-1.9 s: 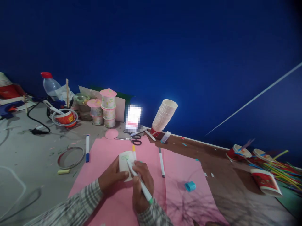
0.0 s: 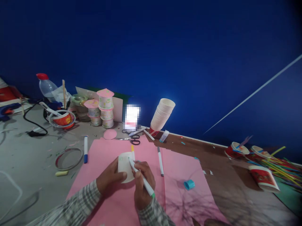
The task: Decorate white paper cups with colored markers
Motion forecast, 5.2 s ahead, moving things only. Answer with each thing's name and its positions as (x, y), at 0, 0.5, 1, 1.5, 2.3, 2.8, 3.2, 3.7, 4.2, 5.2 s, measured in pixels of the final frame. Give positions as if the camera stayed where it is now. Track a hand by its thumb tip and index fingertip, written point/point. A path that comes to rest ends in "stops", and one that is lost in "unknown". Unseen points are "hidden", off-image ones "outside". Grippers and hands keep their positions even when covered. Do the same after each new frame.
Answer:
white marker with green end: (142, 178) (141, 178) (142, 177) (144, 173) (140, 179) (141, 179) (143, 177) (142, 179) (144, 176) (145, 173)
right hand: (138, 172)/(134, 168) (137, 171)/(134, 168) (138, 170)/(134, 168) (143, 166)/(138, 164) (136, 173)/(133, 170) (138, 171)/(134, 169) (141, 171)/(136, 168) (138, 171)/(134, 169) (141, 170)/(136, 166) (143, 169)/(138, 164)

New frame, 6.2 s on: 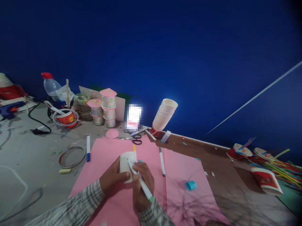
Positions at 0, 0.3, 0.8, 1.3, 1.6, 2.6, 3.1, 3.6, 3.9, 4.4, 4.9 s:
white marker with green end: (141, 181) (141, 181) (143, 180) (145, 176) (147, 174) (142, 182) (138, 190) (135, 188) (136, 185) (136, 184) (141, 181)
left hand: (130, 174)/(132, 158) (130, 175)/(132, 159) (130, 175)/(133, 158) (130, 174)/(132, 159) (129, 173)/(132, 158) (126, 173)/(131, 158) (128, 176)/(131, 163) (132, 174)/(130, 157) (131, 170)/(127, 157) stops

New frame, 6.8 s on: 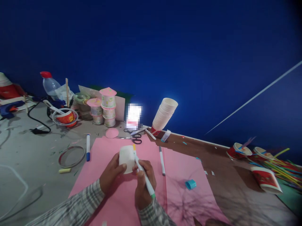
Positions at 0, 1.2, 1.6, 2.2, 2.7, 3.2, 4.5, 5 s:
right hand: (141, 171)/(138, 163) (136, 173)/(135, 167) (137, 171)/(134, 167) (136, 172)/(133, 168) (136, 172)/(132, 169) (140, 170)/(136, 168) (142, 166)/(138, 166) (143, 165)/(138, 165)

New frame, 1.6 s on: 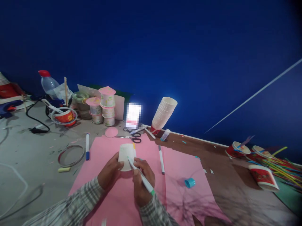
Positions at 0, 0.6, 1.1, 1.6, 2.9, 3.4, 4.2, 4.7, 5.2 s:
white marker with green end: (141, 176) (141, 177) (141, 177) (143, 175) (145, 172) (146, 171) (151, 165) (150, 170) (155, 162)
left hand: (124, 163)/(129, 151) (125, 163)/(128, 151) (125, 163)/(129, 151) (125, 164)/(129, 152) (125, 164)/(129, 153) (124, 163)/(131, 153) (116, 162)/(129, 154) (112, 159)/(126, 154) (117, 159)/(123, 147)
right hand: (136, 170)/(133, 166) (136, 171)/(133, 167) (136, 171)/(132, 168) (140, 169)/(135, 167) (142, 165)/(138, 165) (143, 164)/(138, 164) (150, 158)/(145, 161) (148, 162)/(144, 170) (156, 158)/(151, 150)

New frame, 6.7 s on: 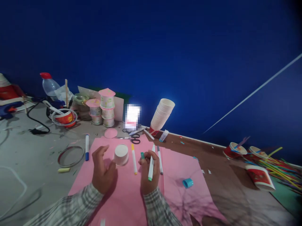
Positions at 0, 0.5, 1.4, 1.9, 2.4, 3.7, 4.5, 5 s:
white marker with green end: (152, 163) hidden hidden (146, 168) (143, 165) (146, 159) (143, 154) (143, 154)
green marker cap: (143, 156) (124, 174) (120, 169) (124, 170) (125, 173) (150, 146) (152, 151) (152, 151)
left hand: (115, 164)/(109, 148) (124, 175)/(126, 167) (121, 167)/(123, 167) (130, 173)/(131, 171) (131, 175)/(133, 173) (119, 160)/(114, 143) unknown
right hand: (143, 161)/(147, 153) (127, 177)/(132, 171) (143, 181)/(136, 171) (151, 161)/(142, 168) (146, 159)/(140, 169) (145, 160)/(145, 148) (131, 168)/(135, 164) (139, 170)/(133, 160)

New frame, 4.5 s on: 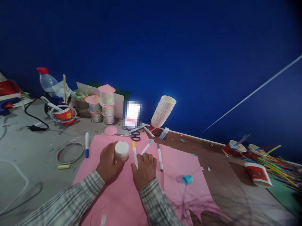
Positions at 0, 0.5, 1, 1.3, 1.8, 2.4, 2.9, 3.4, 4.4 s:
white marker with yellow cap: (135, 155) (137, 151) (114, 170) (115, 181) (137, 159) (135, 158) stops
white marker with gray cap: (160, 158) (160, 158) (160, 158) (160, 158) (157, 154) (128, 169) (130, 183) (140, 161) (157, 152)
right hand: (131, 164)/(136, 160) (140, 166)/(134, 157) (115, 191)/(109, 179) (148, 156)/(148, 145) (153, 157)/(155, 148) (131, 175)/(129, 155) (123, 179)/(117, 171) (142, 158)/(132, 167) (154, 149)/(152, 145)

